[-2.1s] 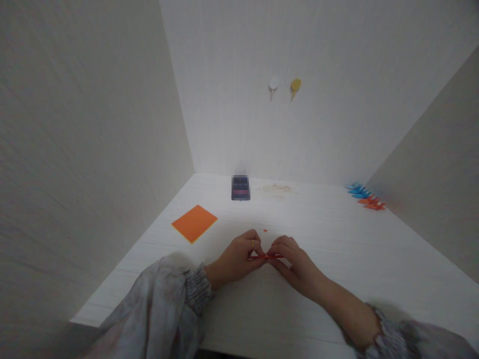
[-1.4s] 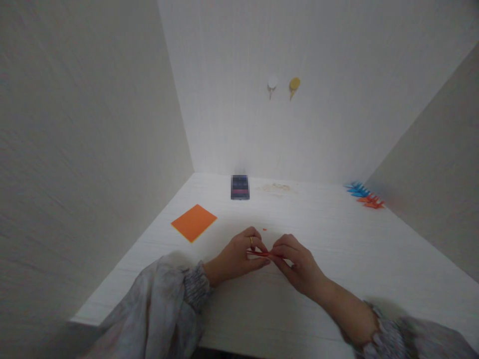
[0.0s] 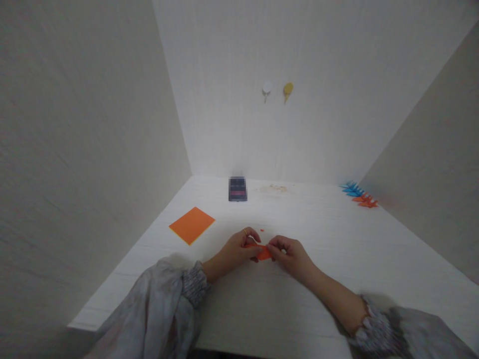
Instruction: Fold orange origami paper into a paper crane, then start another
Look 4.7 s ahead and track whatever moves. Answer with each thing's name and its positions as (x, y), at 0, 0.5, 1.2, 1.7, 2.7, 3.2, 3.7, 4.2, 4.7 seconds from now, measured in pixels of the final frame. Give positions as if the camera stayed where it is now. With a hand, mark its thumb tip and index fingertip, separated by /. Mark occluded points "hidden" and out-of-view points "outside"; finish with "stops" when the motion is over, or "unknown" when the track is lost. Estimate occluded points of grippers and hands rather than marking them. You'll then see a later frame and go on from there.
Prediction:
partly folded orange paper crane: (262, 252) (261, 262) stops
left hand: (265, 250)/(260, 245) (258, 256)/(261, 256) (259, 264)/(264, 265) (258, 267)/(264, 266) (258, 263)/(258, 267) (258, 262)/(257, 266) (259, 265)/(259, 267) (262, 265)/(258, 260) (265, 264)/(257, 259)
right hand: (269, 246)/(269, 255) (269, 253)/(268, 260) (267, 273)/(264, 271) (268, 267)/(263, 269) (265, 260)/(267, 267) stops

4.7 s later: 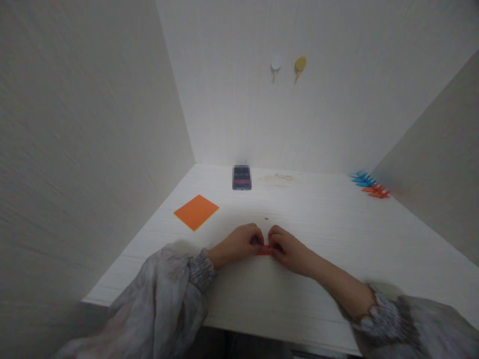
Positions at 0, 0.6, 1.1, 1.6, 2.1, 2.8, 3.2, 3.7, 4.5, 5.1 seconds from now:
partly folded orange paper crane: (266, 250) (265, 249) (266, 250) (268, 249) (270, 249) (269, 250) (269, 249) (265, 250) (269, 239) (270, 225)
left hand: (270, 251)/(262, 246) (269, 255)/(263, 246) (269, 255)/(264, 247) (268, 254)/(264, 247) (267, 254)/(264, 247) (266, 255)/(264, 246) (262, 256)/(261, 245) (263, 255)/(262, 243) (276, 251)/(273, 236) (274, 230)/(264, 216)
right hand: (272, 250)/(274, 253) (272, 249)/(273, 251) (271, 250)/(269, 249) (273, 250)/(277, 251) (275, 252)/(282, 251) (273, 252)/(274, 249) (278, 251)/(272, 244) (267, 255)/(265, 259) (274, 244)/(278, 241) (278, 230)/(272, 230)

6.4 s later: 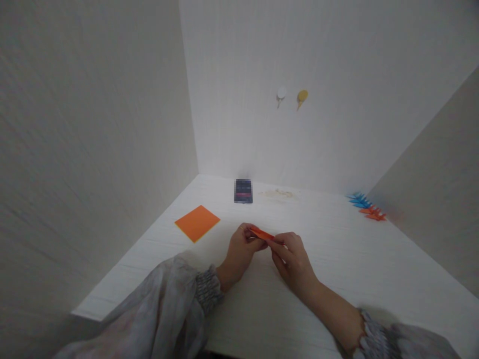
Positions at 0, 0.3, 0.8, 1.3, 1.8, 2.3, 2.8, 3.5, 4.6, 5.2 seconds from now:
partly folded orange paper crane: (264, 235) (265, 235) (264, 235) (266, 238) (267, 240) (269, 242) (269, 242) (271, 242) (271, 251) (270, 256)
left hand: (267, 239)/(258, 231) (268, 237)/(258, 229) (269, 237)/(256, 227) (272, 243)/(261, 232) (272, 243)/(269, 235) (272, 244)/(270, 240) (273, 248)/(270, 242) (272, 246)/(269, 242) (273, 249)/(267, 241) (274, 252)/(265, 240)
right hand: (276, 249)/(266, 243) (278, 248)/(265, 243) (278, 248)/(270, 242) (277, 249)/(270, 244) (279, 252)/(270, 251) (279, 254)/(272, 253) (282, 255)/(275, 249) (280, 249)/(276, 243) (273, 253)/(274, 250) (272, 254)/(271, 252)

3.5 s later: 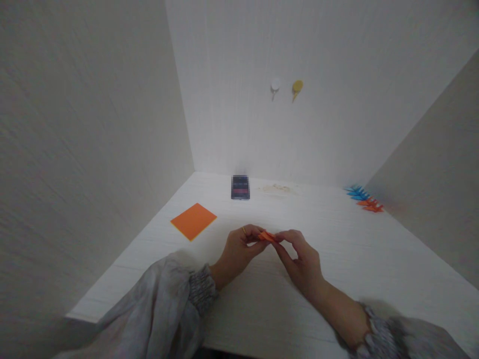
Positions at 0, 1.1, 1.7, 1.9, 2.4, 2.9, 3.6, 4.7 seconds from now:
partly folded orange paper crane: (268, 237) (268, 247) (268, 252) (268, 257) (268, 257) (269, 256) (267, 260) (262, 260)
left hand: (269, 242)/(267, 238) (271, 245)/(265, 237) (271, 248)/(263, 236) (273, 252)/(264, 239) (274, 251)/(265, 238) (272, 254)/(263, 235) (268, 256)/(258, 236) (261, 253)/(254, 243)
right hand: (278, 245)/(274, 239) (271, 249)/(272, 246) (270, 250)/(269, 248) (270, 256)/(268, 252) (271, 257)/(278, 248) (274, 255)/(281, 243) (270, 253)/(278, 239) (265, 255)/(268, 255)

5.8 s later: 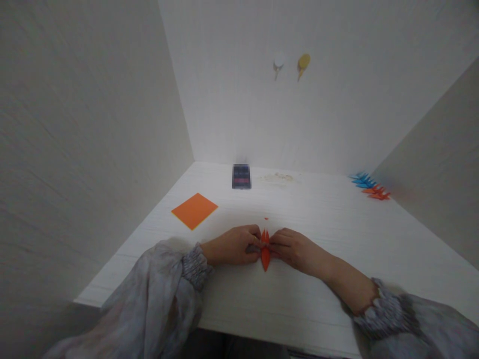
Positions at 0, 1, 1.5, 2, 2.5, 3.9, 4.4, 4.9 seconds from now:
left hand: (260, 257)/(267, 256) (260, 261)/(269, 259) (265, 257)/(267, 258) (266, 249)/(265, 252) (264, 245)/(261, 247) (262, 237)/(257, 237) (262, 237)/(257, 233) (267, 239)/(259, 236)
right hand: (271, 256)/(266, 255) (272, 259)/(272, 260) (272, 253)/(265, 255) (268, 247)/(267, 251) (269, 243)/(268, 248) (270, 237)/(272, 244) stops

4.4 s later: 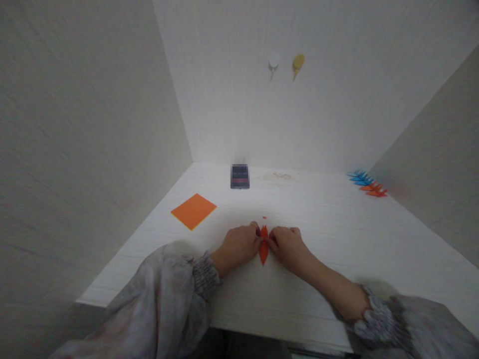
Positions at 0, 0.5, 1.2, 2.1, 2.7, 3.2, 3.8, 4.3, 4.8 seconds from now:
partly folded orange paper crane: (263, 244) (264, 245) (264, 245) (267, 245) (267, 244) (268, 244) (270, 241) (267, 224) (276, 225)
left hand: (262, 238)/(257, 234) (267, 241)/(260, 237) (262, 239)/(259, 238) (264, 238)/(261, 237) (265, 239)/(262, 237) (265, 239)/(261, 236) (269, 236)/(261, 228) (273, 226)/(263, 211) (272, 222)/(266, 222)
right hand: (267, 237)/(271, 243) (268, 238)/(271, 243) (270, 241)/(264, 238) (272, 242)/(263, 233) (268, 243)/(262, 228) (271, 232)/(269, 232) (272, 230)/(273, 236) (270, 229)/(271, 228) (277, 226)/(274, 230)

